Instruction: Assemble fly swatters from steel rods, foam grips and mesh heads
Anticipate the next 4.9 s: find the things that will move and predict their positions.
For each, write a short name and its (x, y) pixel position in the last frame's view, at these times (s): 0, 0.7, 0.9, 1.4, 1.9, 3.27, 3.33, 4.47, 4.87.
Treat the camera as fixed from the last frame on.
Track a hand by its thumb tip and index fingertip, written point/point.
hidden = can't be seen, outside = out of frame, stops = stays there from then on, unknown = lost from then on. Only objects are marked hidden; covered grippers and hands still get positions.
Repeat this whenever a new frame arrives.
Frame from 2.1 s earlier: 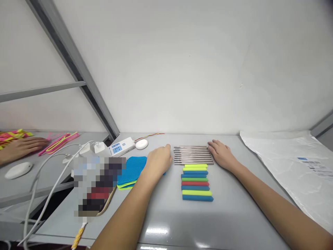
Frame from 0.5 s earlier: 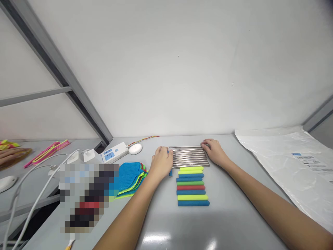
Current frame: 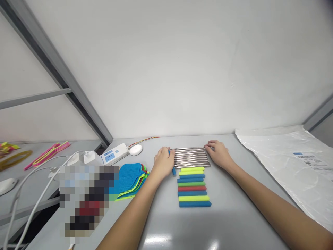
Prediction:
blue foam grip: (172, 164) (171, 156) (170, 156) (175, 158) (183, 156) (236, 194) (232, 192) (228, 187) (228, 186)
telescopic steel rod: (188, 148) (186, 140) (185, 141) (197, 158) (204, 150) (229, 141) (229, 141) (226, 148) (227, 147)
left hand: (173, 149)/(173, 153) (171, 145)/(168, 148) (170, 146)/(168, 149) (181, 152)/(178, 156) (177, 148)/(176, 151) (246, 191)/(242, 199) (244, 189)/(241, 198) (238, 183)/(232, 194) (236, 184)/(232, 195)
right hand: (207, 146)/(204, 148) (204, 141)/(204, 145) (201, 145)/(204, 148) (194, 159)/(191, 168) (198, 156)/(199, 163) (223, 134)/(224, 145) (223, 134)/(226, 145) (218, 143)/(227, 154) (219, 143)/(228, 154)

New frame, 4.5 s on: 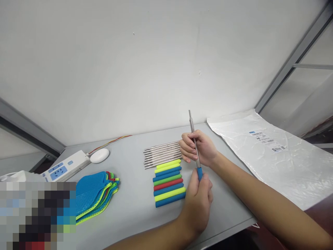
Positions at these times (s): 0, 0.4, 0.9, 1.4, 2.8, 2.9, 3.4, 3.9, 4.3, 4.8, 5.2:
blue foam grip: (200, 177) (200, 176) (200, 177) (200, 176) (170, 170) (157, 171) (136, 176) (140, 176) (138, 178) (136, 181) (134, 183)
telescopic steel rod: (195, 140) (195, 139) (195, 139) (195, 140) (164, 135) (144, 139) (115, 164) (115, 156) hidden hidden hidden
left hand: (208, 171)/(205, 182) (207, 173)/(204, 184) (207, 173)/(204, 185) (207, 172)/(203, 183) (173, 164)/(174, 164) (162, 164)/(164, 166) (143, 167)/(145, 170) (147, 166)/(148, 173) (145, 171)/(147, 170) (147, 172)/(148, 165) (142, 170)/(140, 169)
right hand: (188, 136)/(196, 146) (189, 136)/(197, 146) (189, 135)/(198, 146) (188, 135)/(197, 146) (160, 128)/(157, 144) (138, 125)/(140, 146) (94, 157)/(114, 178) (102, 134)/(118, 157) (94, 139)/(117, 165) (82, 152)/(110, 172) (97, 134)/(117, 158)

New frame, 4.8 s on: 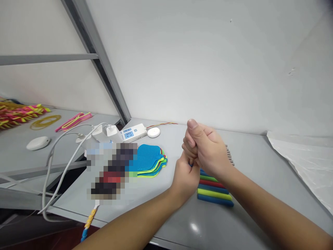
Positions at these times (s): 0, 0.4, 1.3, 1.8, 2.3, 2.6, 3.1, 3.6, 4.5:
blue foam grip: (192, 163) (192, 164) (214, 156) (203, 159) (194, 163) (192, 166) (189, 166) (192, 170) (260, 193)
telescopic steel rod: hidden hidden (248, 130) (227, 139) (213, 152) (205, 159) (198, 160) (231, 159) (263, 157)
left hand: (200, 159)/(201, 153) (202, 156)/(198, 154) (206, 170)/(206, 176) (189, 148)/(203, 163) (177, 139)/(196, 149) (177, 141)/(196, 151) (175, 142)/(193, 151) (187, 143)/(199, 157) (259, 207)/(257, 232)
right hand: (192, 120)/(194, 146) (204, 109)/(205, 136) (287, 71)/(292, 98) (264, 83)/(267, 110) (249, 98)/(247, 134) (227, 113)/(234, 151) (211, 121)/(220, 156) (210, 121)/(216, 152) (263, 130)/(271, 134)

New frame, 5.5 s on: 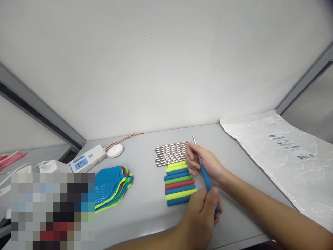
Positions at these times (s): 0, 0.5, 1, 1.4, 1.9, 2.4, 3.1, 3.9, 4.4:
blue foam grip: (209, 187) (207, 185) (159, 178) (154, 185) (161, 190) (143, 184) (101, 171) (130, 176) (167, 198)
telescopic steel rod: (198, 155) (204, 152) (155, 142) (151, 151) (161, 156) (141, 148) (72, 142) (130, 143) (181, 163)
blue mesh swatter head: (107, 183) (107, 183) (107, 183) (107, 183) (107, 183) (107, 183) (107, 183) (161, 149) (193, 128)
left hand: (213, 185)/(218, 208) (208, 187)/(214, 208) (161, 142)/(169, 158) (149, 146)/(156, 169) (160, 151)/(165, 176) (139, 142)/(148, 168) (69, 136)/(91, 151) (130, 140)/(138, 160) (179, 161)/(192, 170)
right hand: (191, 141)/(194, 158) (197, 140)/(202, 157) (183, 168)/(177, 166) (180, 211)/(185, 209) (181, 208)/(180, 209) (172, 209)/(174, 204) (111, 208)/(107, 198) unknown

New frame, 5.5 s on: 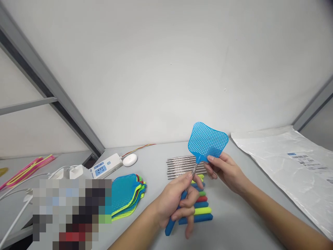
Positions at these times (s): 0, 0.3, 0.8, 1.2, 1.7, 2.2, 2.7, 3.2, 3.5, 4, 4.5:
blue foam grip: (177, 210) (174, 212) (173, 215) (171, 217) (176, 212) (180, 191) (196, 182) (200, 169) (198, 171) stops
telescopic steel rod: (193, 173) (196, 176) (195, 175) (198, 179) (195, 172) (173, 163) (177, 166) (182, 161) (181, 165) stops
blue mesh swatter head: (208, 141) (216, 146) (219, 150) (220, 149) (211, 141) (165, 124) (151, 139) (148, 149) (148, 155) stops
left hand: (190, 172)/(203, 187) (194, 176)/(204, 194) (198, 180)/(194, 191) (194, 178)/(193, 197) (194, 173)/(197, 188) (170, 157)/(181, 159) (166, 156)/(179, 153) (149, 160)/(160, 148) (152, 154)/(163, 149) (157, 154)/(167, 150) (164, 155)/(173, 153)
right hand: (209, 157)/(212, 166) (209, 160)/(215, 174) (207, 160)/(217, 170) (208, 160)/(220, 170) (209, 156)/(210, 174) (184, 193)/(184, 189) (192, 183)/(186, 177) (204, 169)/(196, 166) (197, 173)/(195, 168) (193, 171)/(196, 186) (196, 174)/(191, 171)

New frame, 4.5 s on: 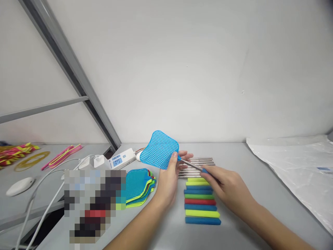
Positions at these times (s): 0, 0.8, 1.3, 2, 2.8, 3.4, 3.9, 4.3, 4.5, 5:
blue foam grip: (208, 174) (202, 175) (205, 173) hidden hidden hidden hidden (231, 179) (233, 174) (238, 164)
telescopic steel rod: (192, 165) (186, 167) (181, 164) (193, 167) (183, 167) (178, 167) (158, 155) (151, 171) (150, 172) (134, 155)
blue mesh swatter head: (160, 150) (153, 153) (142, 149) (161, 156) (136, 149) (123, 150) (78, 133) (50, 169) (34, 168) (16, 143)
left hand: (175, 153)/(184, 152) (172, 154)/(184, 161) (159, 148)/(169, 153) (192, 163)/(205, 163) (160, 152)/(174, 160) (189, 167)/(199, 171) (148, 150)/(161, 155) (194, 170)/(203, 174) (193, 172)/(203, 175) (148, 154)/(165, 156)
right hand: (206, 174)/(201, 172) (202, 177)/(197, 176) (205, 175)/(202, 177) (206, 176)/(202, 175) (206, 178)/(208, 183) (204, 178)/(202, 179) (210, 173)/(208, 174) (209, 179)/(208, 178) (207, 180)/(205, 179) (218, 164)/(216, 165)

